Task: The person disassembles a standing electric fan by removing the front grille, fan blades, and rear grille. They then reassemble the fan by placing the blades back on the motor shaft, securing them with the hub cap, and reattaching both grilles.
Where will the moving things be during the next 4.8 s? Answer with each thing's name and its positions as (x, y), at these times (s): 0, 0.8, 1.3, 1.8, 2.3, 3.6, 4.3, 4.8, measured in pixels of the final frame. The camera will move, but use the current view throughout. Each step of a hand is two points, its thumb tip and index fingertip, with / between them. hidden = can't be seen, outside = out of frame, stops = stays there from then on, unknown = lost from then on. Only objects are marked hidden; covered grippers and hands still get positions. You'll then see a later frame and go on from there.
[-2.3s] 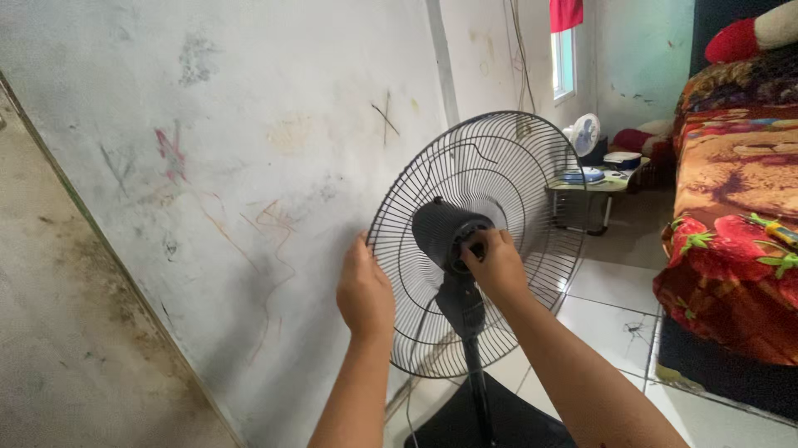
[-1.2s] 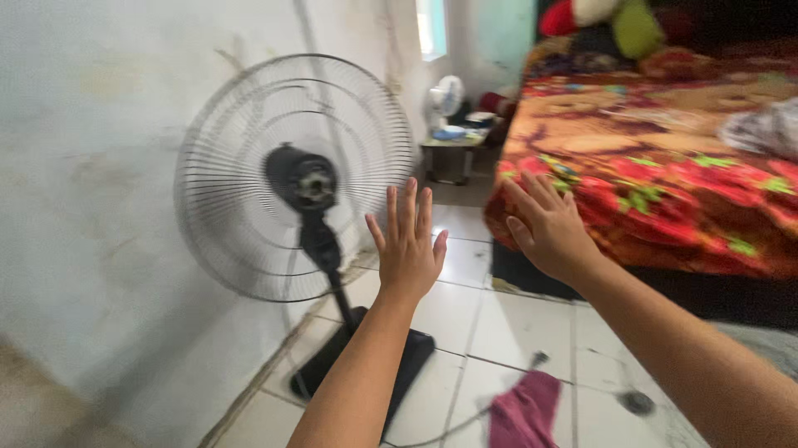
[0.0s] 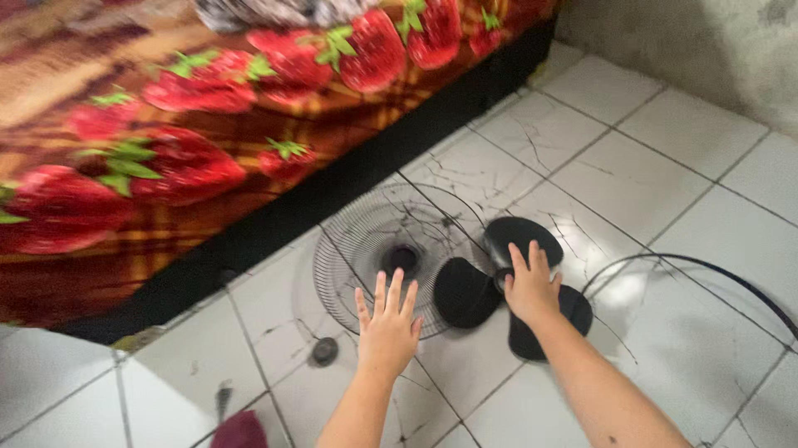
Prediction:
black three-blade fan propeller: (509, 284) (533, 287) (538, 289) (537, 290) (465, 277) hidden hidden hidden
left hand: (421, 320)/(413, 282) (405, 357)/(398, 334) (382, 370)/(370, 371) (408, 345)/(393, 333) (401, 309)/(386, 299) unknown
right hand: (507, 279)/(512, 245) (513, 303)/(526, 267) (512, 304)/(528, 274) (516, 296)/(528, 274) (443, 283)/(455, 246) unknown

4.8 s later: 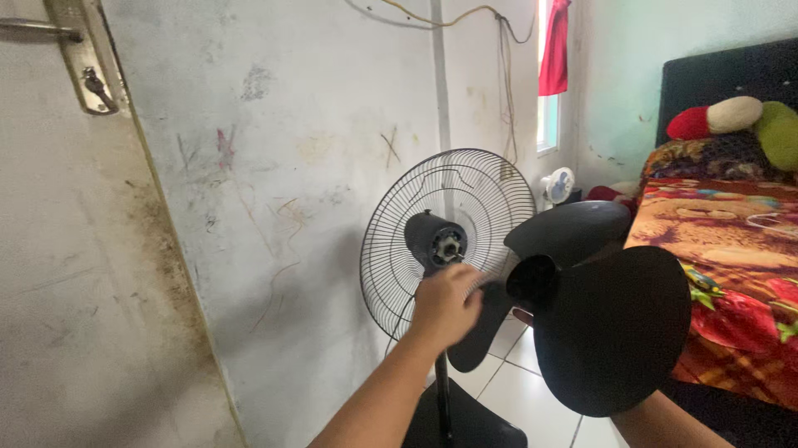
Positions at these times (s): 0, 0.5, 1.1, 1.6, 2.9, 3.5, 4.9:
black three-blade fan propeller: (537, 284) (521, 281) (534, 278) (515, 264) (490, 253) (466, 255) (462, 262)
black standing fan with rear grille: (441, 244) (441, 242) (442, 240) (446, 241) (451, 244) (445, 247) (496, 402)
left hand: (479, 295)/(481, 274) (393, 248)/(369, 217) (414, 244)/(398, 216) (424, 248)/(407, 220) (422, 246)/(404, 217) (389, 244)/(384, 220) (634, 329)/(649, 287)
right hand: (565, 320)/(570, 286) (543, 299)/(546, 274) (529, 280)/(527, 263) (512, 258)/(511, 248) (482, 265)/(500, 238) (459, 278)/(474, 239) (712, 337)/(714, 286)

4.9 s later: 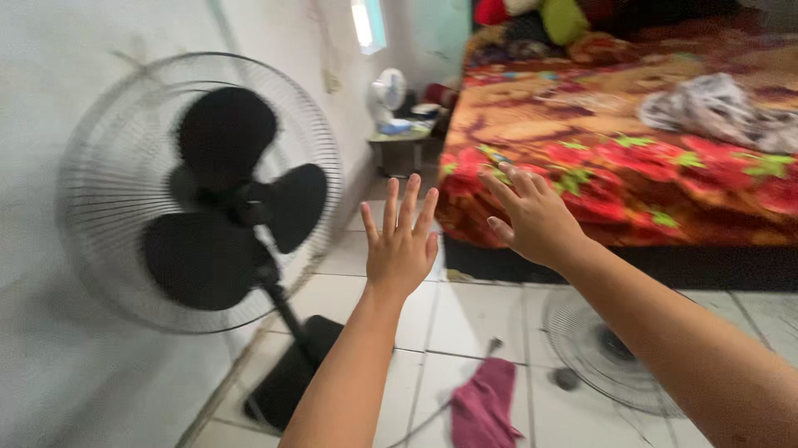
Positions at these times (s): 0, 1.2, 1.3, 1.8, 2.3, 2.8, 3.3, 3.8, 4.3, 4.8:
small round dark hub cap: (566, 378) (566, 378) (566, 378) (542, 364) (548, 338) (549, 297) (492, 253) (385, 235) (339, 225) (318, 212)
left hand: (431, 236)/(433, 191) (519, 331)/(524, 307) (517, 332)/(521, 307) (512, 326)/(517, 300) (519, 317)/(526, 289) (508, 308)/(516, 273) (447, 296)/(456, 254) (296, 284)/(281, 234) (180, 257)/(134, 212) (164, 238)/(96, 204)
right hand: (492, 224)/(486, 174) (556, 373)/(548, 358) (559, 373)/(551, 357) (549, 373)/(545, 352) (552, 352)/(553, 325) (550, 316)/(556, 286) (483, 267)/(495, 232) (402, 239)/(389, 217) (357, 222)/(342, 209) (319, 218)/(319, 199)

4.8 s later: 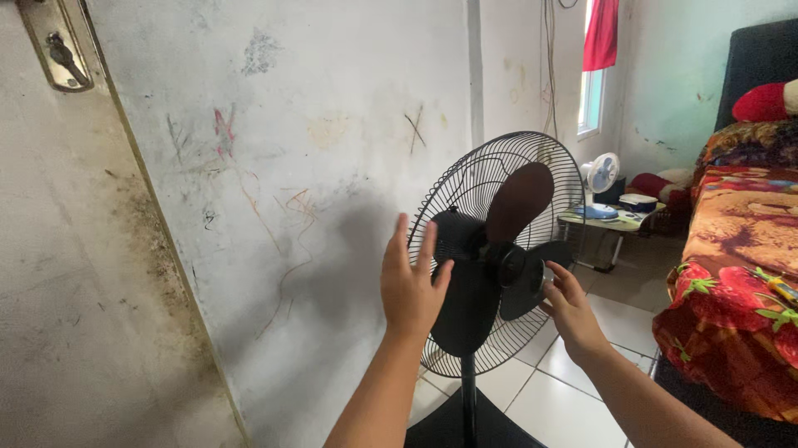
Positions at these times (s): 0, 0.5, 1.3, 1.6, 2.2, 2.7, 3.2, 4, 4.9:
black three-blade fan propeller: (504, 261) (504, 261) (495, 257) (489, 256) (489, 257) (492, 257) stops
small round dark hub cap: (547, 276) (524, 268) (512, 262) stops
left hand: (451, 260)/(430, 222) (441, 267)/(424, 268) (428, 283)/(434, 260) (429, 274)/(436, 248) (424, 270)/(425, 251) (424, 275)/(426, 250) stops
right hand: (549, 282)/(548, 264) (523, 279)/(530, 258) (514, 278)/(518, 252) (511, 282)/(514, 254) (506, 278)/(508, 258) (505, 259)/(521, 269) (510, 277)/(514, 255) (515, 287)/(512, 256) (509, 279)/(507, 262)

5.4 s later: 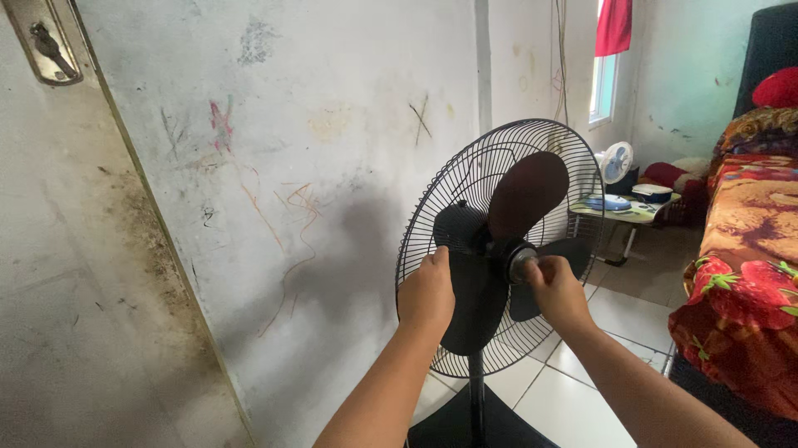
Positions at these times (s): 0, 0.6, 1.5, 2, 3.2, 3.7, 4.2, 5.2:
right hand: (527, 265)/(541, 261) (526, 266)/(539, 266) (533, 288)/(524, 268) (526, 288)/(531, 254) (521, 287)/(538, 251) (514, 279)/(538, 251) (520, 271)/(542, 254) (527, 285)/(524, 254)

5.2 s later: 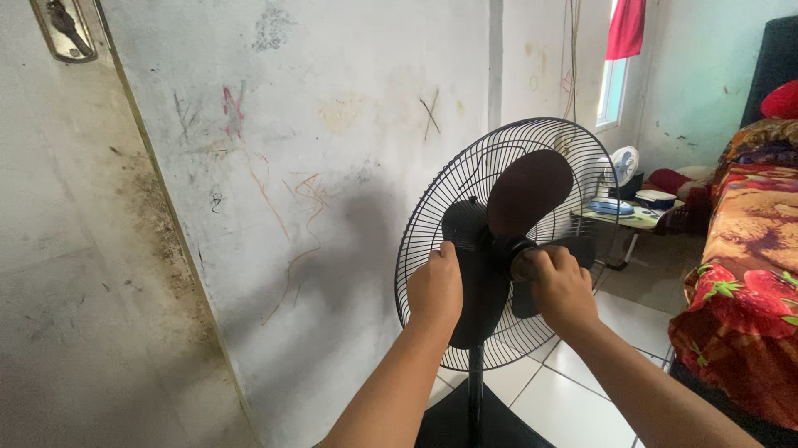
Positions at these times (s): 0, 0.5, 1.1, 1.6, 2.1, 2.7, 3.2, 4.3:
right hand: (534, 283)/(532, 252) (526, 277)/(533, 250) (524, 258)/(542, 263) (525, 261)/(544, 255) (521, 280)/(532, 256) (530, 281)/(530, 256) (524, 272)/(542, 262) (516, 275)/(538, 258)

